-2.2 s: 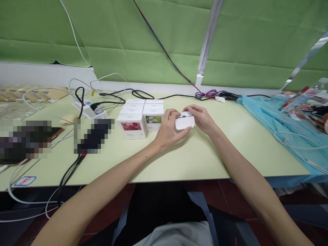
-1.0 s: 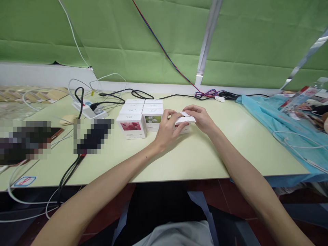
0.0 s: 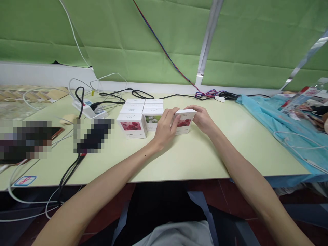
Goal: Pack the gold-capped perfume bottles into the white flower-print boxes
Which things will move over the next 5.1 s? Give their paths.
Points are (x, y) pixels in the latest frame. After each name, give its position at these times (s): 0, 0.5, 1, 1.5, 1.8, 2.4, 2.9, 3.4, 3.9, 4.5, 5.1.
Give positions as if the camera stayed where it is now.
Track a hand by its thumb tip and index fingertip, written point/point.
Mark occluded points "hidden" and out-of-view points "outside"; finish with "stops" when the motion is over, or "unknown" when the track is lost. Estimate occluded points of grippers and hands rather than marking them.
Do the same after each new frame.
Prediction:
right hand: (190, 116)/(186, 111) (191, 102)/(188, 109) (190, 102)/(188, 109) (188, 107)/(187, 110) (188, 107)/(188, 111) (187, 108)/(187, 110) stops

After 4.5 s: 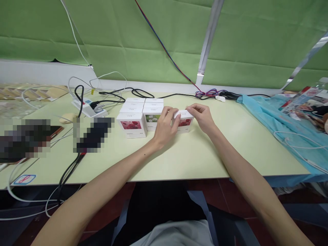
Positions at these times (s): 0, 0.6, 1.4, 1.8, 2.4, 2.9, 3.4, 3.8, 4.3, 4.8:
left hand: (180, 115)/(180, 112) (180, 115)/(181, 113) (180, 115)/(180, 113) (179, 115)/(180, 112) (185, 122)/(186, 114) (191, 126)/(190, 117) stops
right hand: (186, 108)/(187, 111) (186, 108)/(187, 111) (185, 108)/(187, 112) (185, 108)/(187, 111) (185, 106)/(187, 110) (185, 106)/(182, 110) (182, 114)/(176, 110) (184, 120)/(176, 108) (183, 123)/(176, 109) (183, 123)/(176, 108)

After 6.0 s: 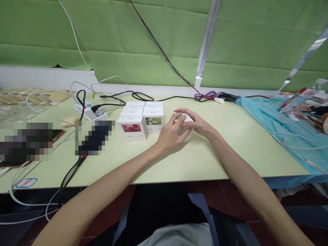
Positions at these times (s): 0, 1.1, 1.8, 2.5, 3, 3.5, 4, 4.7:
white box with red flower print: (187, 127) (182, 123) (179, 121) (176, 121) (176, 121) (166, 129) (158, 128) (153, 128)
left hand: (190, 128)/(188, 119) (181, 126)/(183, 112) (188, 142)/(194, 142) (187, 143)/(190, 147) (186, 144)/(188, 148) (193, 153)/(192, 158) (194, 154)/(192, 158) (187, 141)/(189, 144)
right hand: (182, 125)/(175, 112) (177, 123)/(177, 109) (172, 127)/(177, 109) (173, 126)/(177, 108) (179, 122)/(178, 112) (171, 132)/(169, 118) (165, 132)/(164, 117) (178, 117)/(178, 117)

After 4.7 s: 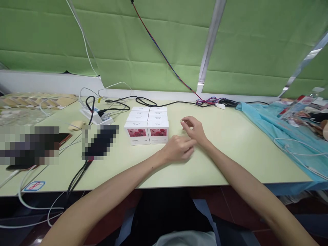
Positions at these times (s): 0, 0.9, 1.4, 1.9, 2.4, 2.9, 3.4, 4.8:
white box with red flower print: (158, 133) (158, 133) (158, 133) (158, 133) (158, 133) (156, 132) (161, 135) (184, 132)
left hand: (191, 146)/(192, 149) (183, 138)/(183, 139) (183, 141)/(183, 146) (172, 132)/(171, 139) (158, 118)/(159, 119) (164, 123)/(166, 122) (169, 129)/(169, 132) (183, 135)/(179, 137)
right hand: (182, 123)/(181, 122) (191, 125)/(189, 123) (191, 125)/(189, 123) (190, 125)/(188, 123) (190, 125)/(188, 122) (169, 131)/(167, 129) (165, 148)/(166, 141) (182, 147)/(181, 126)

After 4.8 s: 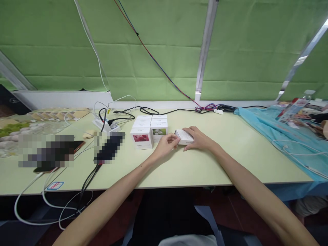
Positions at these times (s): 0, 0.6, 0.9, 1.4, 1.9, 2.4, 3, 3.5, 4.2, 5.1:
white box with red flower print: (184, 137) (183, 138) (186, 140) (197, 135) (205, 131) (207, 133) (200, 117) (191, 125) (187, 117) (200, 122)
white folded cardboard insert: hidden hidden (175, 141) (178, 140) (182, 138) (193, 149) stops
left hand: (182, 138)/(179, 141) (184, 137)/(179, 143) (180, 140)/(178, 147) (173, 145)/(173, 153) (179, 147)/(178, 154) (188, 155)/(185, 157) (192, 145)/(188, 142) (187, 134)/(187, 131) (181, 132)/(183, 137) (183, 140)/(183, 136)
right hand: (183, 151)/(182, 131) (184, 151)/(181, 132) (186, 152)/(182, 133) (197, 146)/(191, 130) (202, 138)/(201, 126) (203, 134)/(206, 128) (203, 112)/(196, 118) (190, 118)/(187, 124) (189, 120)/(189, 122) (201, 124)/(205, 121)

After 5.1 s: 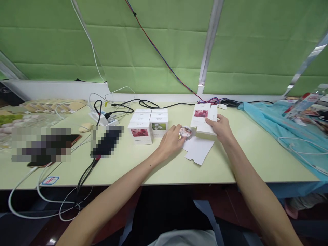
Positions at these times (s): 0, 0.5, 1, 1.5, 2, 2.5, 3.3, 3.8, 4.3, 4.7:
white box with red flower print: (203, 117) (197, 131) (201, 135) (214, 126) (206, 127) stops
round gold-capped perfume bottle: (186, 133) (184, 133) (185, 133) (185, 134) (180, 133) (180, 134) (183, 130) (184, 130) (183, 125) (180, 124)
left hand: (184, 136)/(184, 132) (183, 140)/(185, 136) (186, 139)/(188, 133) (182, 140)/(183, 135) (179, 139)/(178, 136) (178, 139)/(177, 133) (178, 140)/(176, 136) (181, 134)/(179, 132) (179, 138)/(177, 142) (177, 138)/(177, 140)
right hand: (203, 119)/(207, 116) (200, 132)/(202, 135) (203, 135)/(203, 133) (218, 128)/(222, 124) (202, 131)/(209, 125) (182, 141)/(171, 132) (182, 134)/(175, 126) (181, 134)/(175, 125) (182, 126)/(178, 120) (181, 124)/(177, 120)

